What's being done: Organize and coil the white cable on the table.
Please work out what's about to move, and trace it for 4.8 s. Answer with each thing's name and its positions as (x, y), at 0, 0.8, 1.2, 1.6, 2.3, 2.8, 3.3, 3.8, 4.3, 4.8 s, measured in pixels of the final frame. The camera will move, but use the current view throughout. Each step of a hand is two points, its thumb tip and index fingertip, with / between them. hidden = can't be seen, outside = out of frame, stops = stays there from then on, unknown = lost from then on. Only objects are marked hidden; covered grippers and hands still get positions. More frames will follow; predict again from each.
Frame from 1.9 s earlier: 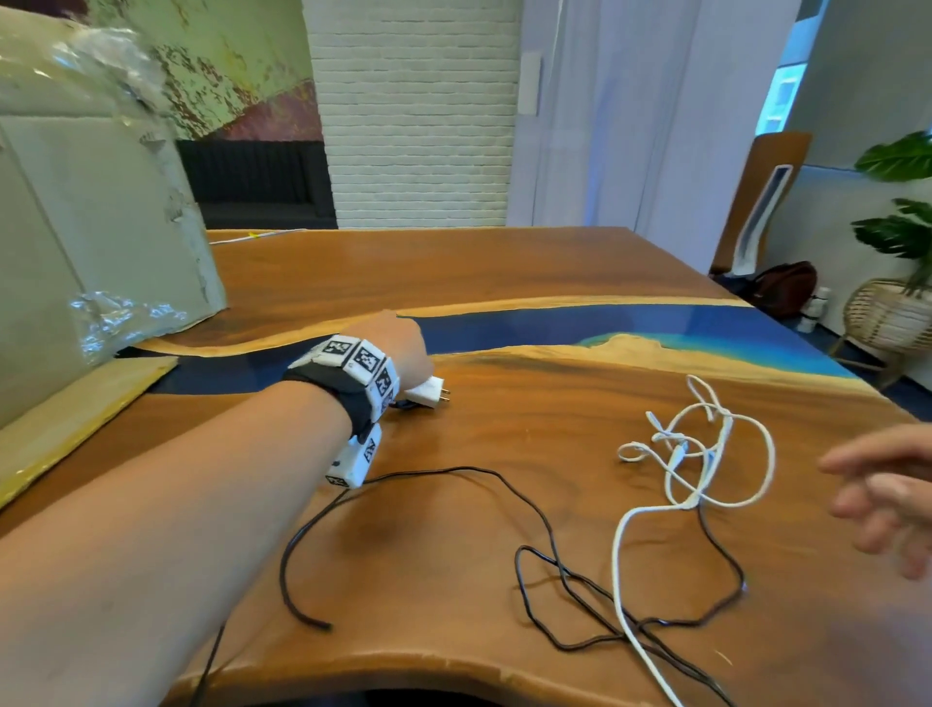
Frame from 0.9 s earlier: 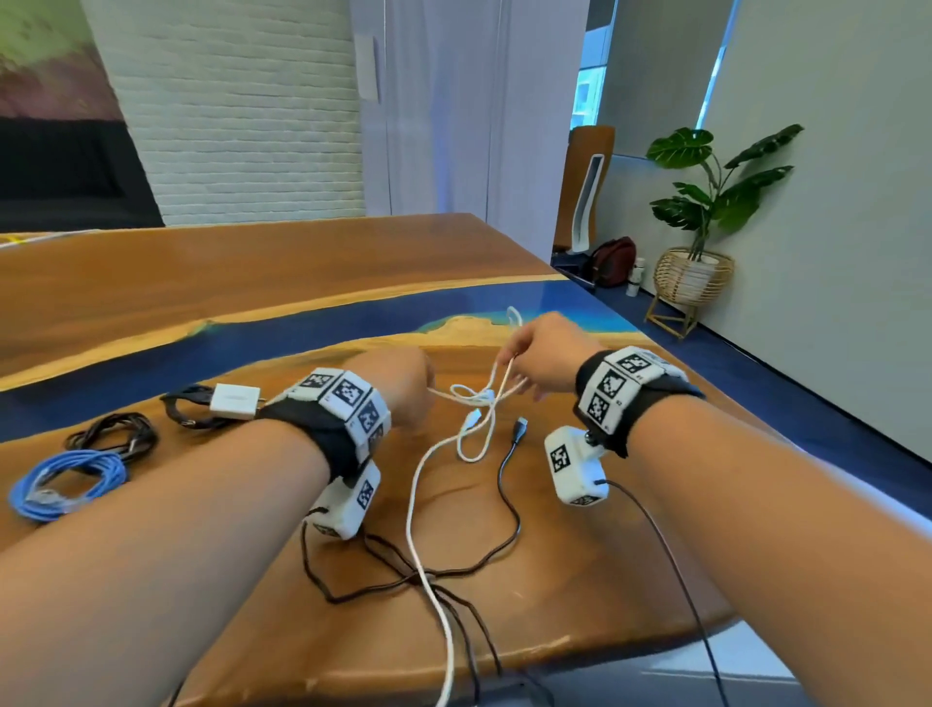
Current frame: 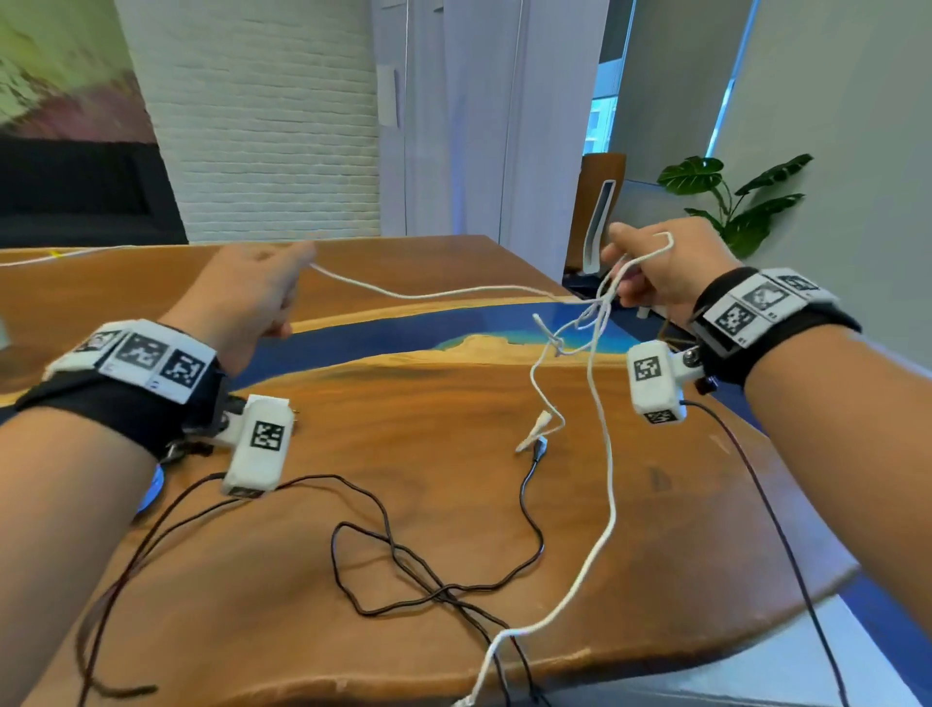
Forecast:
white cable: (546, 313) (477, 356) (450, 371) (351, 289) (407, 302) (423, 257) (482, 225) (429, 388) (462, 270) (508, 357)
white cable: (597, 394) (534, 400) (570, 322) (596, 286) (502, 477) stops
left hand: (310, 240)/(283, 280) (443, 328)/(433, 279) (404, 274)/(397, 298) (230, 230)/(260, 248) (324, 247)/(353, 256) (351, 302)/(319, 343) (321, 311)/(266, 349) (395, 294)/(405, 321) (360, 344)/(323, 378) (538, 458)/(489, 464)
right hand: (612, 227)/(604, 258) (495, 270)/(475, 267) (569, 247)/(534, 237) (647, 287)/(616, 281) (511, 302)/(508, 289) (459, 232)/(450, 262) (571, 190)/(554, 210) (416, 321)/(410, 237) (468, 261)/(460, 283) (478, 257)/(471, 281)

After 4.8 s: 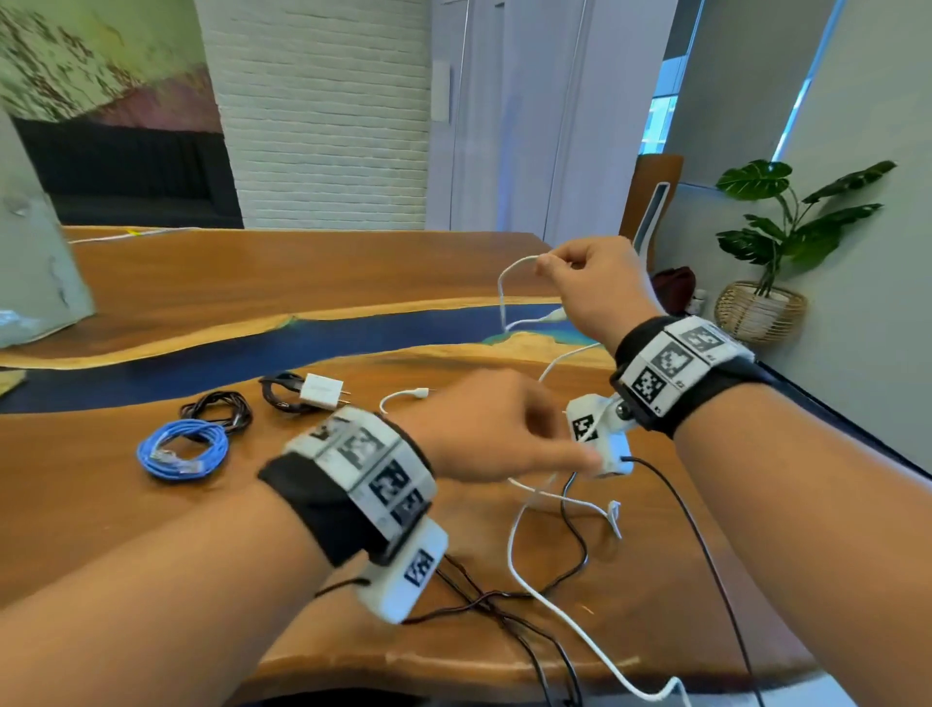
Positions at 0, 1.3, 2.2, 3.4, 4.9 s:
white cable: (568, 354) (542, 386) (461, 263) (395, 305) (425, 300)
left hand: (602, 457)/(548, 459) (431, 212)/(489, 227) (415, 240)/(460, 265) (362, 220)/(387, 207) (403, 257)/(381, 299)
right hand: (545, 251)/(536, 275) (497, 292)/(487, 306) (470, 263)/(454, 265) (409, 330)/(398, 345) (445, 296)/(433, 297)

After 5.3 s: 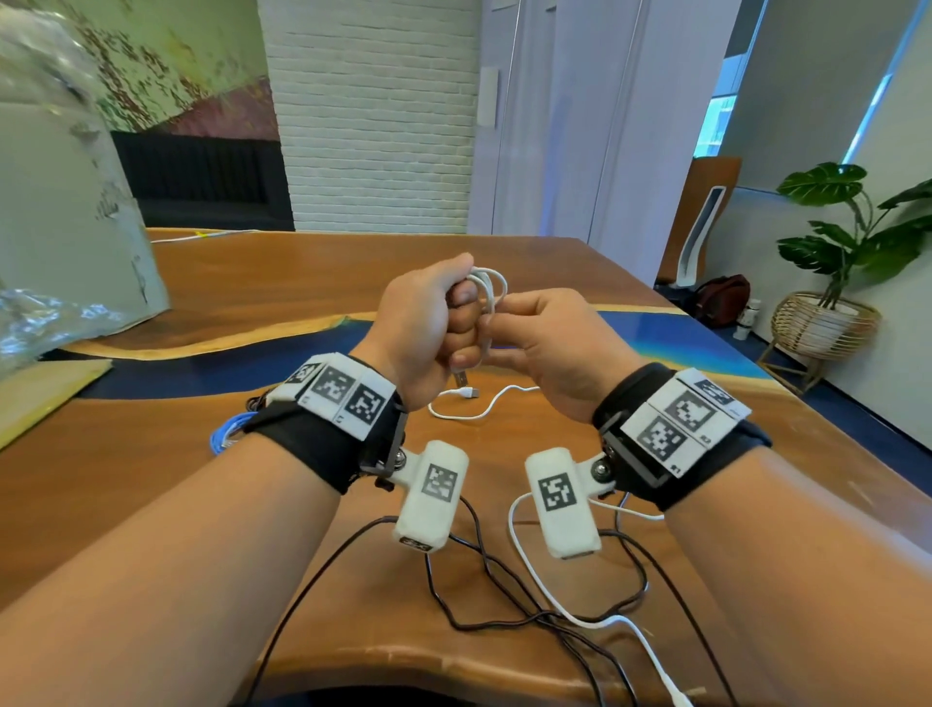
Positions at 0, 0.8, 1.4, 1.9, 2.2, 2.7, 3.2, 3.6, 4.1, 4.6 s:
white cable: (488, 299) (498, 298) (477, 289) (502, 283) (513, 277) (474, 263) (485, 260) (473, 265) (479, 273) (492, 292)
left hand: (462, 259)/(456, 301) (471, 259)/(476, 289) (443, 238)/(468, 242) (468, 230)/(496, 235) (476, 234)/(500, 245) (428, 217)/(448, 223) (437, 221)/(454, 219) (426, 230)/(447, 231) (433, 237)/(467, 237) (457, 244)/(479, 283)
right hand: (486, 327)/(465, 330) (486, 333)/(485, 320) (550, 302)/(547, 304) (517, 306)/(485, 304) (511, 292)/(498, 292) (514, 297)/(507, 290) (501, 315)/(501, 318) (486, 322)/(479, 303) (483, 292)/(475, 290) (498, 319)/(477, 311)

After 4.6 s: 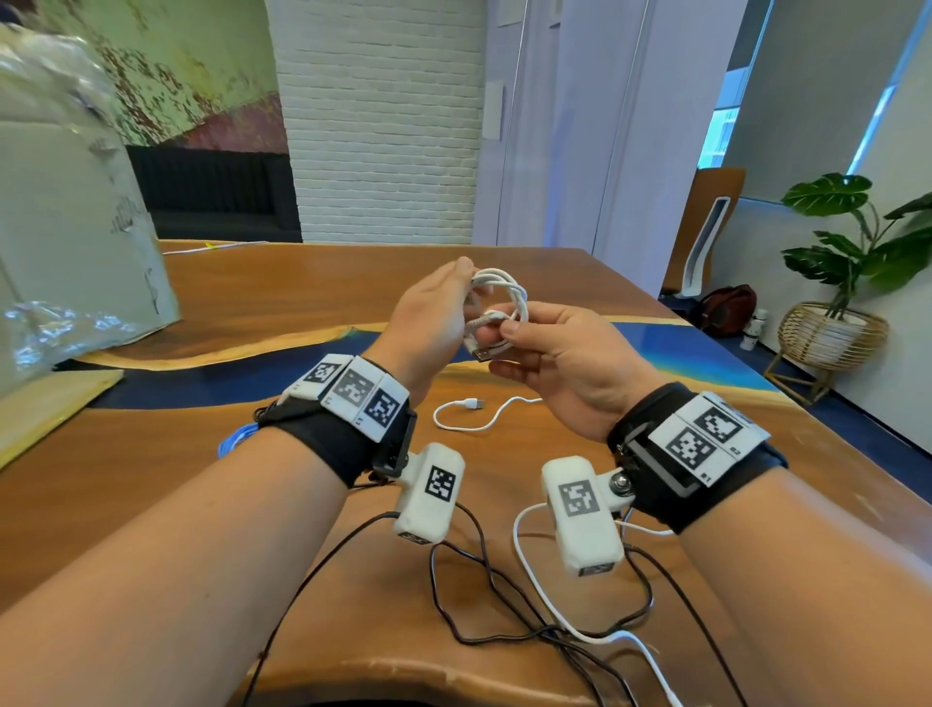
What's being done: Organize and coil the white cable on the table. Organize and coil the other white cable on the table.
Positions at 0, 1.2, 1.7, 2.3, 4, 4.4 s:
white cable: (497, 306) (486, 297) (481, 298) (491, 306) (351, 447) (350, 453)
left hand: (463, 260)/(485, 298) (473, 281)/(477, 277) (463, 294)/(469, 276) (468, 300)/(472, 284) (351, 423)/(352, 425) (375, 369)/(377, 389)
right hand: (502, 333)/(482, 325) (509, 304)/(507, 303) (510, 310)/(504, 301) (500, 332)/(503, 294) unknown

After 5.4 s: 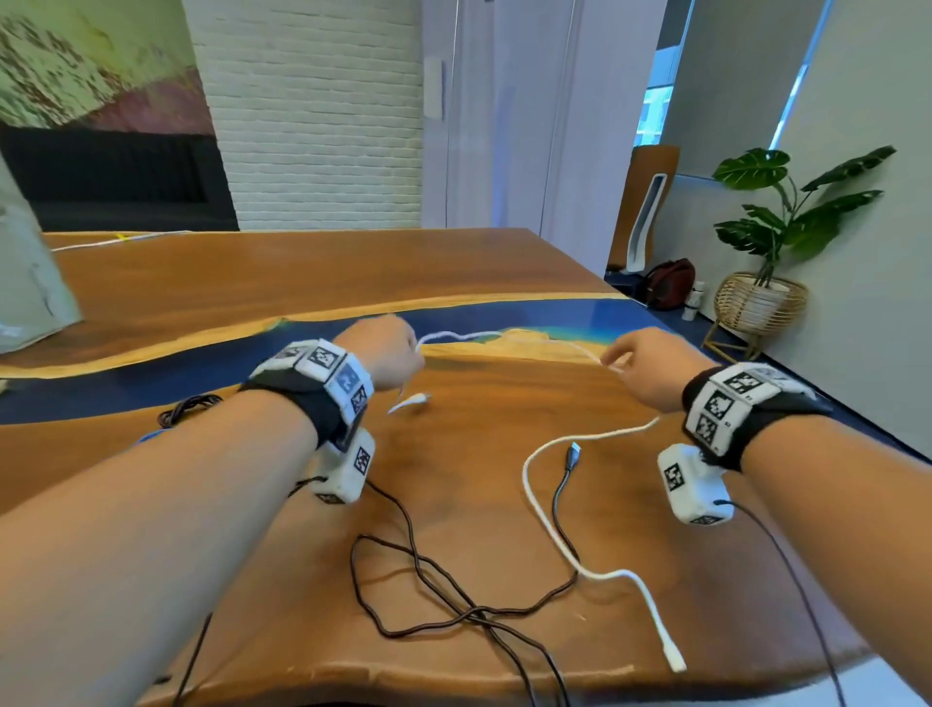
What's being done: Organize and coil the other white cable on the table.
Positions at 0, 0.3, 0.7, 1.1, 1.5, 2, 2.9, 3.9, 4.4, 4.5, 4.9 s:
white cable: (582, 350) (589, 331) (413, 266) (381, 268) (371, 324) (390, 270) (386, 278) (391, 280) (338, 271) (377, 285) (396, 320)
left hand: (417, 356)/(403, 377) (394, 252)/(405, 277) (420, 245)/(384, 292) (319, 194)/(342, 215) (401, 250)/(428, 279) (374, 206)/(420, 205) (383, 205)/(417, 208) (383, 234)/(414, 238) (364, 242)/(382, 253) (399, 278)/(414, 298) (416, 265)/(406, 313)
right hand: (633, 364)/(601, 365) (607, 300)/(602, 265) (440, 275)/(438, 296) (446, 306)/(432, 325) (391, 335)/(414, 366) (444, 286)/(422, 304) (436, 321)/(409, 328) (432, 279)/(389, 291) (401, 321)/(399, 334) (424, 290)/(418, 302) (439, 258)/(434, 261)

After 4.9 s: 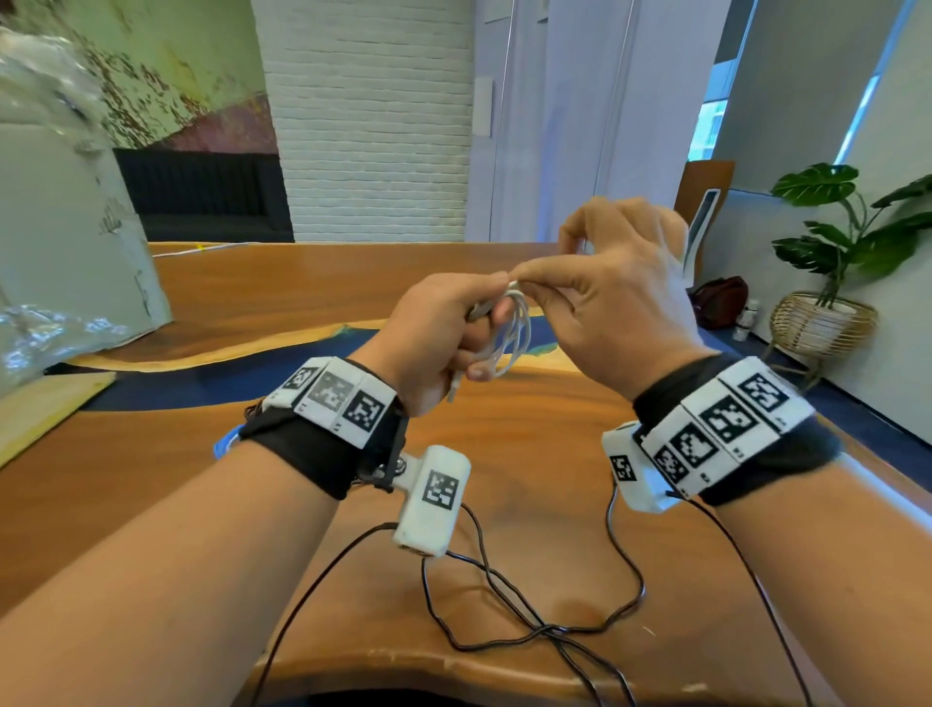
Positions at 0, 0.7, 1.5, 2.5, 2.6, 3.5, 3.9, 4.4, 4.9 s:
white cable: (507, 329) (492, 306) (508, 298) (511, 308) (506, 320) (487, 304) (472, 294) (488, 289) (484, 301)
left hand: (504, 280)/(496, 323) (476, 250)/(476, 301) (502, 251)/(504, 299) (504, 271)/(488, 321) (499, 280)/(482, 329) (472, 246)/(478, 297) (442, 236)/(449, 285) (448, 231)/(463, 279) (449, 237)/(468, 292)
right hand: (526, 273)/(519, 275) (503, 296)/(480, 290) (497, 322)/(502, 275) (483, 332)/(498, 301) (491, 347)/(494, 331) (524, 288)/(523, 268) (512, 302)/(495, 298) (492, 325)/(466, 311) (483, 310)/(484, 328)

